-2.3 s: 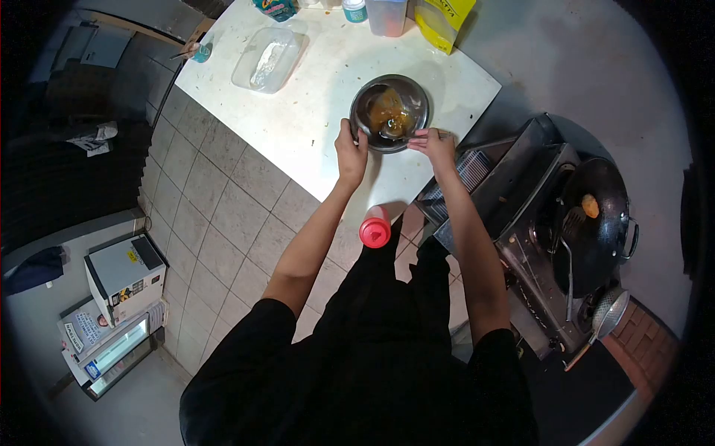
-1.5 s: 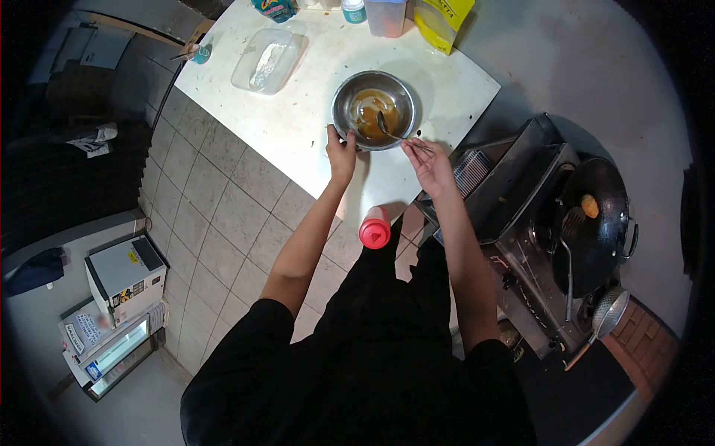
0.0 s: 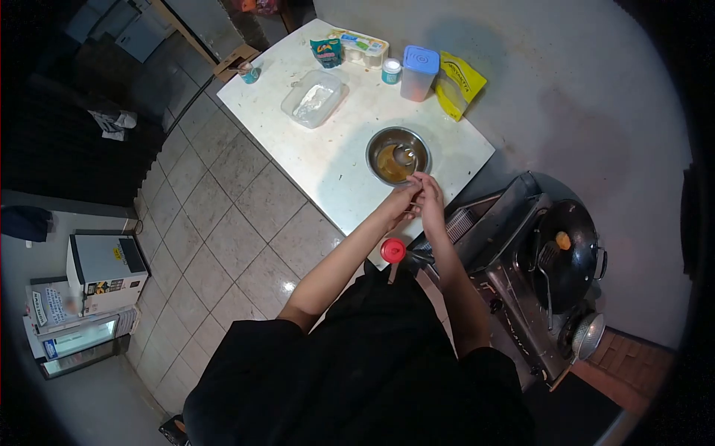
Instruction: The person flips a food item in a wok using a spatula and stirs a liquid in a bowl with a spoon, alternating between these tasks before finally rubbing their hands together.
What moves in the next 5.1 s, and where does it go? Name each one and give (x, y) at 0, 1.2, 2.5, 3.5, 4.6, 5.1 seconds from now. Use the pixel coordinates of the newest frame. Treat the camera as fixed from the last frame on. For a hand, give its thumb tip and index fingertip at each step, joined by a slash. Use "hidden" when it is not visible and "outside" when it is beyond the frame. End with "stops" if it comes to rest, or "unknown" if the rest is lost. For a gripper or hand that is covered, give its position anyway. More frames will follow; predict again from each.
metal ladle spoon: (410, 164) (406, 153) (393, 154) (401, 161) (407, 153) (406, 153)
left hand: (420, 184)/(426, 193) (397, 184)/(394, 178) (387, 171)/(384, 171) (404, 182)/(397, 177) (352, 196)/(351, 204) (364, 198)/(363, 206)
right hand: (429, 178)/(418, 174) (457, 227)/(454, 221) (470, 254)/(463, 250) (404, 177)/(397, 178) (416, 177)/(416, 164) (415, 176)/(415, 164)

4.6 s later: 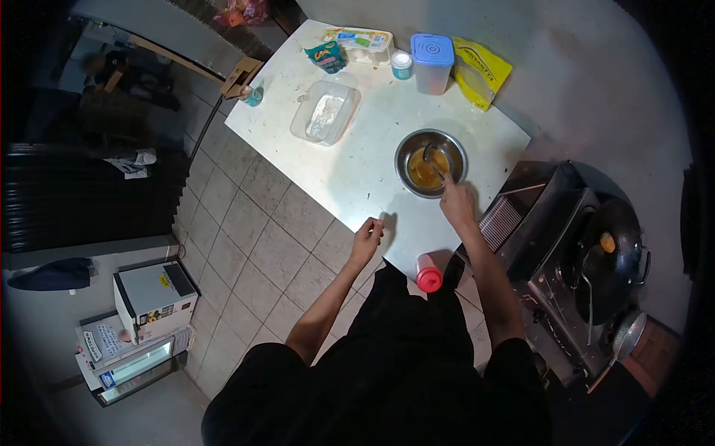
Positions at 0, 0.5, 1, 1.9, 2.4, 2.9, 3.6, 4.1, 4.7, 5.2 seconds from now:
metal ladle spoon: (435, 164) (434, 164) (434, 168) (439, 172) (446, 181) (449, 188) (460, 206) (447, 207) (493, 258) (477, 259)
left hand: (382, 221)/(382, 228) (395, 221)/(395, 227) (395, 219)/(396, 226) (395, 220)/(396, 227) (386, 226)/(389, 232) (425, 231)/(435, 210) (449, 201)/(455, 188) (436, 202)/(435, 187) (485, 258)/(481, 245) (466, 260)/(463, 248)
right hand: (448, 190)/(446, 175) (447, 188)/(445, 174) (447, 193)/(445, 178) (453, 201)/(457, 191) (460, 200)/(456, 196) (461, 205)/(451, 203) (481, 224)/(480, 214) (589, 387)/(592, 383) (592, 334)/(599, 327) (616, 310)/(616, 305)

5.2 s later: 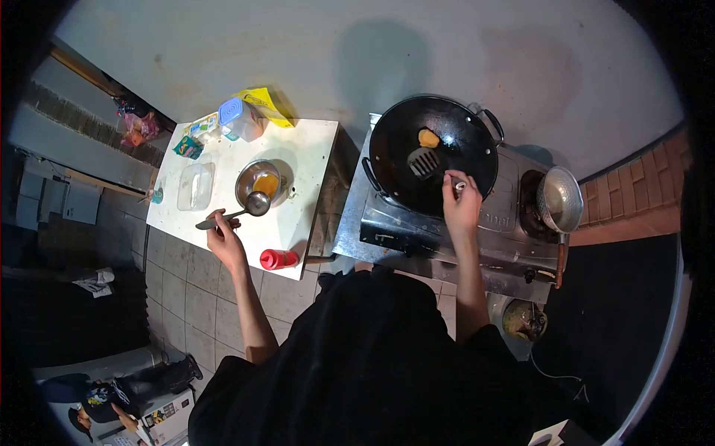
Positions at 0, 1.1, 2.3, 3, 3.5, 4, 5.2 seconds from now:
metal ladle spoon: (238, 213) (237, 212) (419, 142) (410, 147) (409, 155) (410, 149) (417, 127)
slotted metal spatula: (438, 173) (470, 155) (462, 163) (459, 154) (457, 153) (456, 152) (468, 150)
golden fried food piece: (428, 138) (426, 157) (428, 155) (417, 155) (414, 157) (416, 158) (435, 151)
left hand: (218, 213)/(225, 211) (222, 213)/(228, 212) (414, 137)/(413, 134) (404, 138)/(402, 137) (403, 139)/(400, 141) (408, 137)/(403, 140) (414, 128)/(409, 126)
right hand: (448, 177)/(450, 174) (483, 145)/(484, 142) (478, 160)/(479, 159) (489, 150)/(488, 146) (488, 150)/(487, 147) (480, 147)/(479, 143) (480, 139)/(481, 137)

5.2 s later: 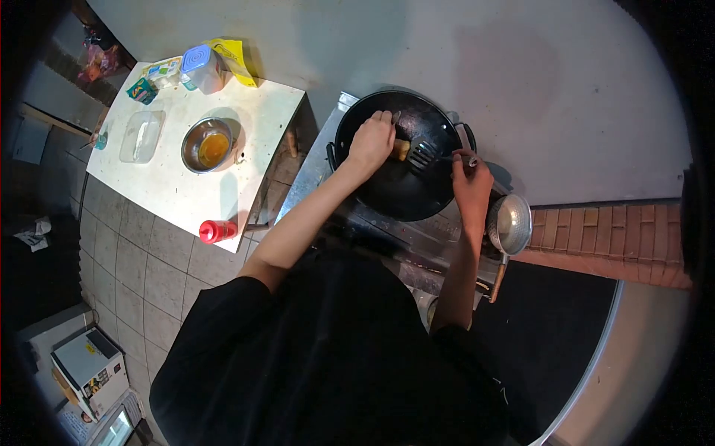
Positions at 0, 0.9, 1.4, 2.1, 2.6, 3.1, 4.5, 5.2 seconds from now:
metal ladle spoon: (395, 125) (390, 124) (389, 128) (387, 144) (385, 140) (388, 141) stops
right hand: (458, 157)/(458, 155) (453, 157)/(452, 154) (444, 166)/(446, 161) (450, 166)/(452, 162) (446, 161)/(447, 157) (450, 161)/(450, 157) stops

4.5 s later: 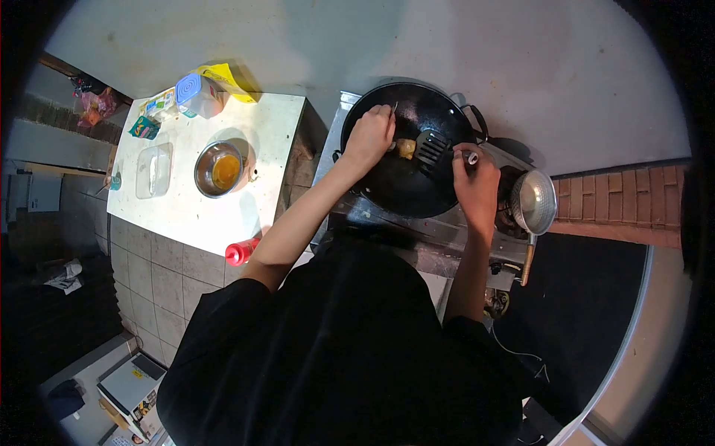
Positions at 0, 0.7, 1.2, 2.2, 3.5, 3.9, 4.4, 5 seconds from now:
metal ladle spoon: (392, 140) (396, 140) (398, 139) (399, 140) (405, 142) (407, 144) (404, 142) (396, 142)
left hand: (393, 116)/(389, 117) (398, 116)/(392, 116) (399, 115)/(394, 115) (401, 116)/(395, 117) (406, 117)/(401, 118) (409, 117)/(404, 119) (406, 117)/(401, 118) (396, 117)/(391, 118)

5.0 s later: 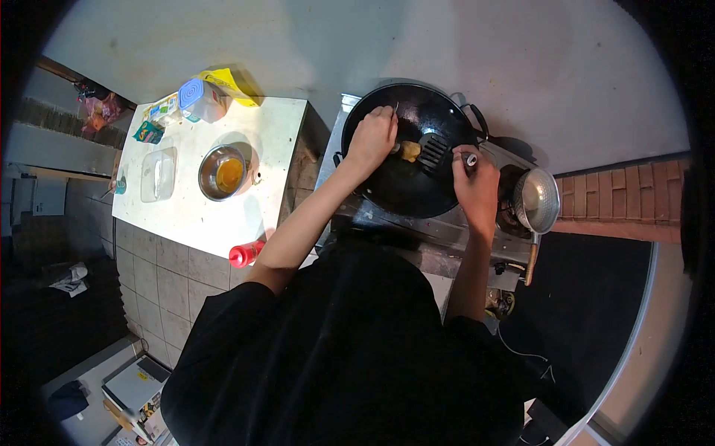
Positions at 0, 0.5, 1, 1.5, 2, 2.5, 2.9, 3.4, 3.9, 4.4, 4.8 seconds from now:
metal ladle spoon: (395, 143) (385, 142) (382, 138) (402, 162) (408, 160) (404, 163) (397, 161) (385, 149) (393, 155) stops
slotted metal spatula: (444, 155) (437, 153) (442, 148) (468, 162) (464, 163) (457, 162) (451, 160) (450, 146) (460, 148) (465, 152) (455, 147)
golden fried food piece: (410, 151) (402, 150) (401, 163) (401, 163) (407, 162) (406, 158) (405, 153) (398, 140) (404, 145) (414, 146) (410, 148)
left hand: (395, 118)/(391, 119) (383, 118)/(380, 118) (375, 118)/(370, 119) (391, 144)/(388, 146) (402, 147)/(398, 148) (398, 147)/(394, 150) (387, 144)/(385, 145) (375, 131)/(371, 134) (385, 132)/(379, 136) (388, 135)/(384, 138) (385, 135)/(379, 135)
right hand: (459, 155)/(459, 152) (454, 153)/(454, 150) (464, 152)/(462, 149) (487, 159)/(486, 156) (477, 159)/(478, 157) (473, 152)/(470, 153) (473, 145)/(470, 148) (475, 138)/(472, 140) (475, 146)/(475, 147) (482, 149)/(482, 150) (476, 148)/(474, 147)

